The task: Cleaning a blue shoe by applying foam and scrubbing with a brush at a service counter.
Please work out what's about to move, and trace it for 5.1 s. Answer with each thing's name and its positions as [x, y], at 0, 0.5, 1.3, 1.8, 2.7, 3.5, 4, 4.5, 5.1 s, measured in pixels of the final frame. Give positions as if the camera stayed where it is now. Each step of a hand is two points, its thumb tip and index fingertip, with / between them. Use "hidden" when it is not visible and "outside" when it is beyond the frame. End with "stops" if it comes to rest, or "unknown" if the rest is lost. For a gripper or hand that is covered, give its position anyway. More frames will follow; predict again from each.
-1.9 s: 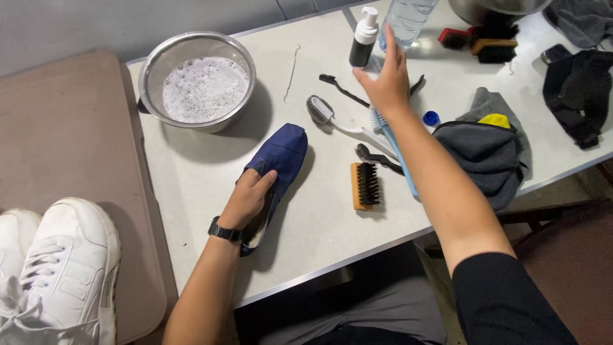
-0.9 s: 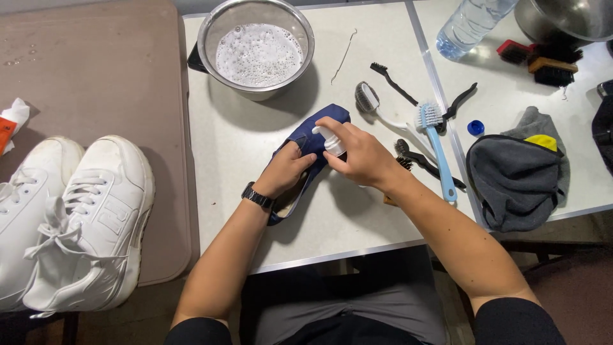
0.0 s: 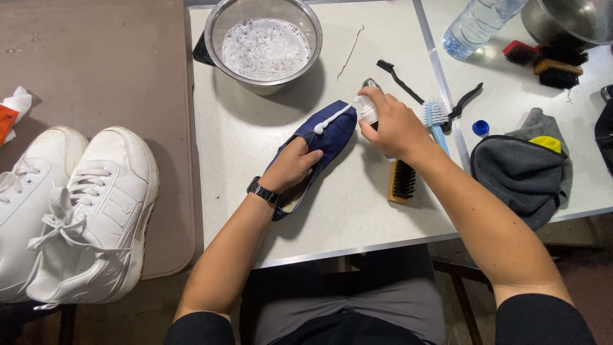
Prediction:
black and white foam pump bottle: [368, 110] [346, 153] [362, 135] [355, 138] [445, 54] stops
wooden brush with black bristles: [401, 181] [401, 181] [401, 181] [401, 181] [401, 181] [394, 133] [264, 40] outside [350, 92]
left hand: [314, 151]/[312, 154] [318, 160]/[323, 151] [313, 162]/[321, 151] [319, 161]/[326, 144] [317, 159]/[331, 131] [317, 155]/[334, 118] [316, 158]/[331, 109] [307, 160]/[331, 105] [324, 164]/[323, 130]
right hand: [362, 123]/[361, 94] [334, 161]/[327, 129] [354, 145]/[351, 116] [349, 149]/[346, 124] [432, 54]/[486, 19] [400, 128]/[410, 109] [268, 45]/[273, 41] outside [352, 98]/[359, 72]

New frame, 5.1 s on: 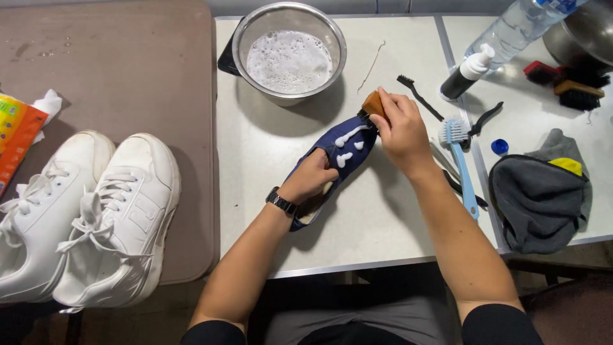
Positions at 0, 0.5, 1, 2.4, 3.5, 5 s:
blue canvas shoe: [333, 165] [323, 173] [327, 174] [331, 169] [328, 186] [326, 177]
wooden brush with black bristles: [373, 108] [340, 128] [333, 141] [374, 146] [380, 173] [353, 187]
left hand: [340, 177]/[340, 142] [336, 176]/[343, 159] [339, 178]/[338, 177] [334, 179]/[344, 155] [344, 198]/[346, 183] [338, 195]/[345, 169]
right hand: [372, 114]/[380, 88] [338, 138]/[339, 114] [330, 149]/[328, 125] [350, 161]/[358, 144] [348, 189]/[358, 169] [329, 214]/[330, 194]

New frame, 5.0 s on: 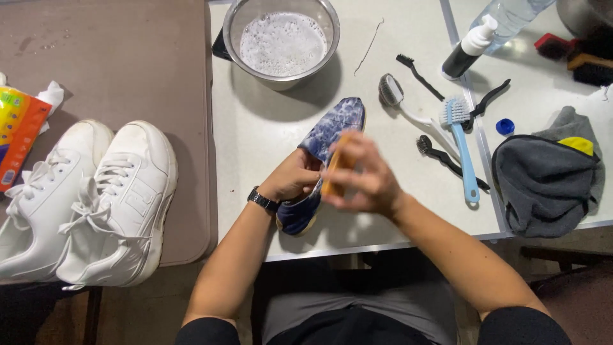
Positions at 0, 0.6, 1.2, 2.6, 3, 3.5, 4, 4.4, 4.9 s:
blue canvas shoe: [319, 161] [323, 176] [327, 174] [311, 167] [309, 170] [312, 169] [312, 170] [320, 169] [318, 171]
wooden brush with black bristles: [338, 168] [353, 145] [360, 148] [341, 147] [345, 129] [338, 150] [342, 131] [358, 112] [322, 151]
left hand: [331, 179]/[338, 152] [340, 191]/[340, 183] [347, 198]/[342, 189] [332, 184]/[332, 186] [337, 186]/[334, 191] [342, 182]/[341, 187] [342, 187]/[341, 191] [342, 187]/[342, 190] [347, 184]/[341, 189]
right hand: [320, 197]/[320, 176] [336, 165]/[341, 145] [339, 165]/[346, 145] [317, 174]/[322, 154] [327, 139]/[336, 125] [319, 161]/[325, 145] [321, 140]/[328, 128] [340, 121]/[345, 109] [304, 166]/[305, 148]

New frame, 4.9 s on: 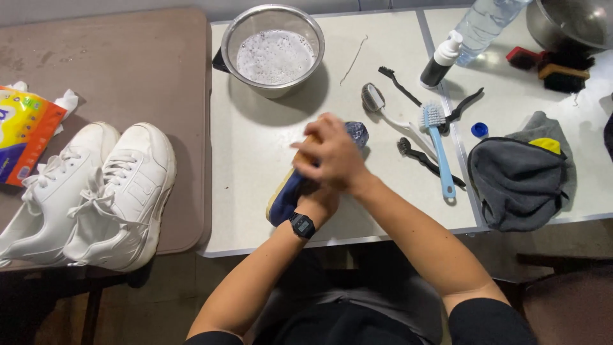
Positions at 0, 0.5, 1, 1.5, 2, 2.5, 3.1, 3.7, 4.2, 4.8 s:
wooden brush with black bristles: [309, 150] [305, 154] [337, 121] [317, 158] [369, 128] [369, 128] [364, 112] [378, 137] [367, 145] [360, 142]
left hand: [335, 184]/[331, 190] [333, 189]/[331, 192] [335, 189]/[335, 188] [336, 189]/[334, 191] [333, 188]/[331, 191] [326, 184]/[324, 191] [310, 190]/[312, 186] [308, 197]/[321, 183] [306, 194]/[314, 179] [313, 192]/[321, 177]
right hand: [294, 165]/[294, 148] [289, 163]/[289, 149] [320, 127]/[324, 116] [297, 179]/[297, 165] [355, 128]/[365, 119] [354, 131]/[366, 122] [347, 121]/[356, 111] [380, 141]/[374, 131] [345, 158]/[357, 145] [340, 150]/[351, 136]

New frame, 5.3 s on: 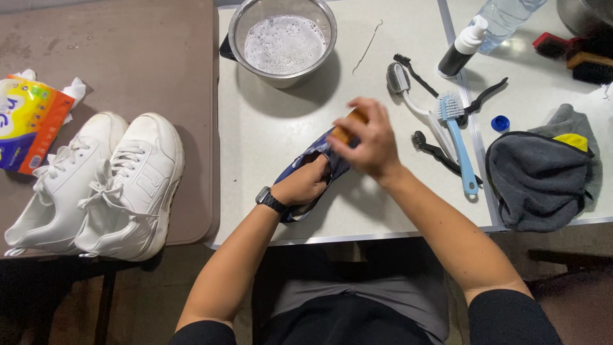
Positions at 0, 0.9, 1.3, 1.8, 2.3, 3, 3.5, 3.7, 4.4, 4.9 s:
wooden brush with black bristles: [349, 127] [352, 128] [344, 137] [345, 132] [339, 138] [349, 123] [354, 110] [329, 126] [330, 106] [296, 136]
left hand: [323, 182]/[329, 167] [319, 170]/[331, 162] [319, 173]/[336, 161] [322, 174]/[337, 155] [318, 175]/[335, 155] [319, 174]/[329, 151] [322, 174]/[332, 153] [323, 174]/[333, 157] [334, 176]/[345, 166] [328, 175]/[341, 168]
right hand: [328, 138]/[338, 124] [333, 138]/[342, 125] [328, 156]/[329, 138] [328, 148]/[332, 132] [323, 154]/[326, 140] [334, 134]/[338, 121] [338, 120]/[346, 110] [315, 137]/[317, 123] [313, 125]/[317, 120] [289, 143]/[293, 135]

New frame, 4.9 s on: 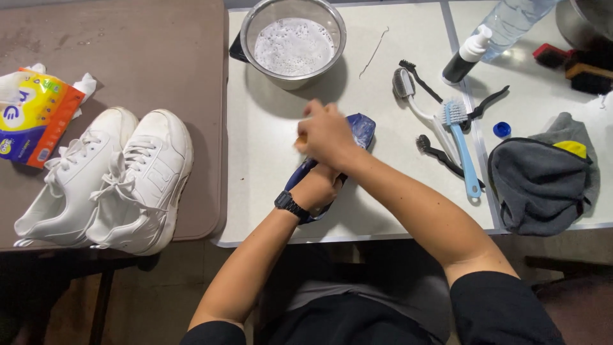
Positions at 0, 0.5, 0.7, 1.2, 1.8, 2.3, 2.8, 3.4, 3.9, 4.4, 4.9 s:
wooden brush with black bristles: [306, 137] [338, 112] [306, 142] [352, 102] [336, 120] [346, 134] [387, 117] [381, 142] [347, 175] [371, 132] [357, 143]
left hand: [336, 177]/[348, 170] [344, 179]/[354, 170] [340, 181]/[351, 170] [345, 179]/[353, 166] [343, 180]/[348, 175] [343, 179]/[349, 173] [342, 178]/[349, 167] [334, 172]/[339, 161] [329, 177]/[334, 156] [336, 176]/[342, 160] [331, 178]/[337, 164]
right hand: [299, 144]/[303, 137] [320, 128]/[328, 119] [299, 152]/[301, 142] [333, 121]/[337, 112] [326, 127]/[331, 119] [331, 147]/[332, 133] [369, 124]/[379, 114] [360, 152]/[370, 141] [328, 201]/[334, 188] [347, 140]/[362, 130] [335, 158]/[345, 143]

